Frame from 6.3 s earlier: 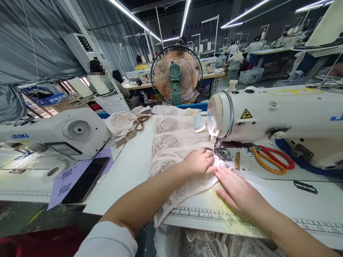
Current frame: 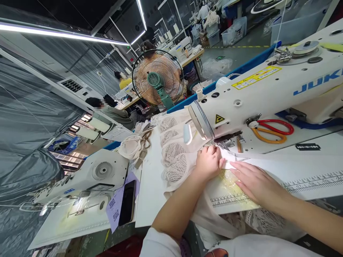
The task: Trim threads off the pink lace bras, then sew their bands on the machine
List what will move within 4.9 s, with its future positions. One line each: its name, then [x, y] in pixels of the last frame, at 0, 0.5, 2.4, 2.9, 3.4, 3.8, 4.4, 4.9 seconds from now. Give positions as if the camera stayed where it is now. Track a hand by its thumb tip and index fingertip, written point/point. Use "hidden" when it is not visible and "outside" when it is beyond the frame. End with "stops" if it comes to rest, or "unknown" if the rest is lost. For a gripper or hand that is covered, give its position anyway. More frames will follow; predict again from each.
pink lace bra: [182, 175] [181, 173] [186, 171] [186, 176] [182, 164] stops
left hand: [224, 160]/[218, 148] [221, 167]/[226, 162] [174, 172]/[180, 163] [177, 162]/[175, 166] [211, 142]/[209, 143] [211, 152]/[213, 149] [220, 158]/[218, 152] [217, 154]/[216, 149]
right hand: [237, 179]/[229, 172] [229, 175]/[221, 168] [234, 216]/[229, 221] [232, 167]/[225, 172] [215, 188]/[207, 176] [214, 179]/[206, 170] [232, 180]/[224, 171] [230, 178]/[223, 164]

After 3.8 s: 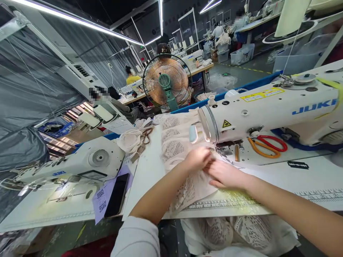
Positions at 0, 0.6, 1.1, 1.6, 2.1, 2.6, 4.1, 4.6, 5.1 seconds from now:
pink lace bra: [181, 163] [182, 163] [181, 162] [181, 160] [179, 156] [182, 156] [174, 134] stops
pink lace bra: hidden [231, 231] [231, 231] [231, 231] [231, 231] [231, 231] [268, 241] [187, 180] [184, 172]
left hand: [210, 156]/[212, 153] [218, 162]/[216, 157] [216, 158]/[215, 154] [216, 169]/[221, 165] [210, 157]/[215, 155] [196, 188]/[190, 183] outside/[275, 252] [168, 177]/[169, 171] [214, 172]/[217, 169]
right hand: [210, 181]/[203, 172] [226, 184]/[220, 175] [225, 182]/[220, 168] [227, 180]/[221, 168] [226, 178]/[221, 168] [265, 234]/[262, 235] unknown

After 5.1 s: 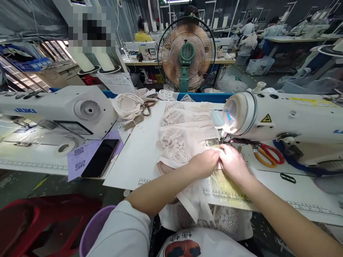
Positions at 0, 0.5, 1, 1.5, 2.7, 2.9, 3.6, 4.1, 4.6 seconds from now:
pink lace bra: [181, 156] [181, 153] [180, 151] [180, 150] [179, 147] [179, 147] [181, 146] [180, 144] [182, 143]
left hand: [215, 163]/[217, 161] [223, 169]/[214, 156] [223, 164]/[216, 155] [224, 156]/[217, 150] [220, 156]/[218, 148] [217, 157]/[214, 157] [214, 163]/[218, 159] [214, 158]/[216, 153] [211, 148]/[213, 145]
right hand: [221, 156]/[216, 154] [229, 187]/[223, 179] [221, 190]/[214, 180] [221, 184]/[215, 174] [220, 181]/[214, 172] [218, 176]/[212, 168] [230, 181]/[225, 174] [230, 181]/[225, 173] [222, 189]/[216, 182]

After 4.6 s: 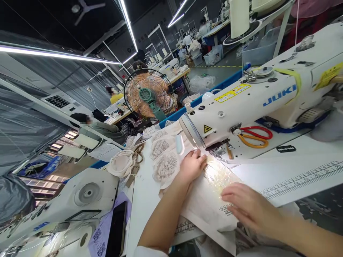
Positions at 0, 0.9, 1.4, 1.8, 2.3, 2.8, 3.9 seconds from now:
pink lace bra: [174, 177] [184, 191] [187, 182] [173, 179] [174, 180] [175, 179] [175, 176]
left hand: [204, 163]/[205, 158] [169, 181]/[173, 179] [185, 165]/[186, 166] unknown
right hand: [229, 207]/[220, 202] [232, 238]/[235, 241] [214, 172]/[215, 173] [216, 187]/[205, 181] [219, 189]/[212, 184] [227, 188]/[218, 179] [227, 183]/[220, 175]

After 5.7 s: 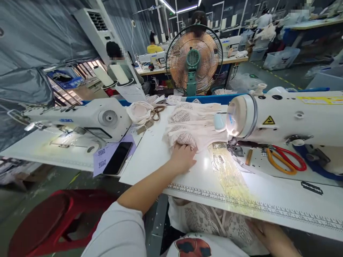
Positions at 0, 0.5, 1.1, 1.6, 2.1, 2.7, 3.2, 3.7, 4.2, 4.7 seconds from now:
pink lace bra: [217, 223] [254, 240] [194, 169] [182, 164] [181, 161] [180, 158] [180, 158] [181, 156] [181, 152] [184, 156]
left hand: [195, 161]/[196, 150] [221, 243]/[218, 227] [176, 148]/[184, 154] [219, 166]/[219, 166] [230, 169]/[226, 159] [230, 164]/[227, 154] [225, 162]/[228, 159] [221, 164]/[225, 164] [219, 153]/[221, 154] [213, 147]/[219, 147]

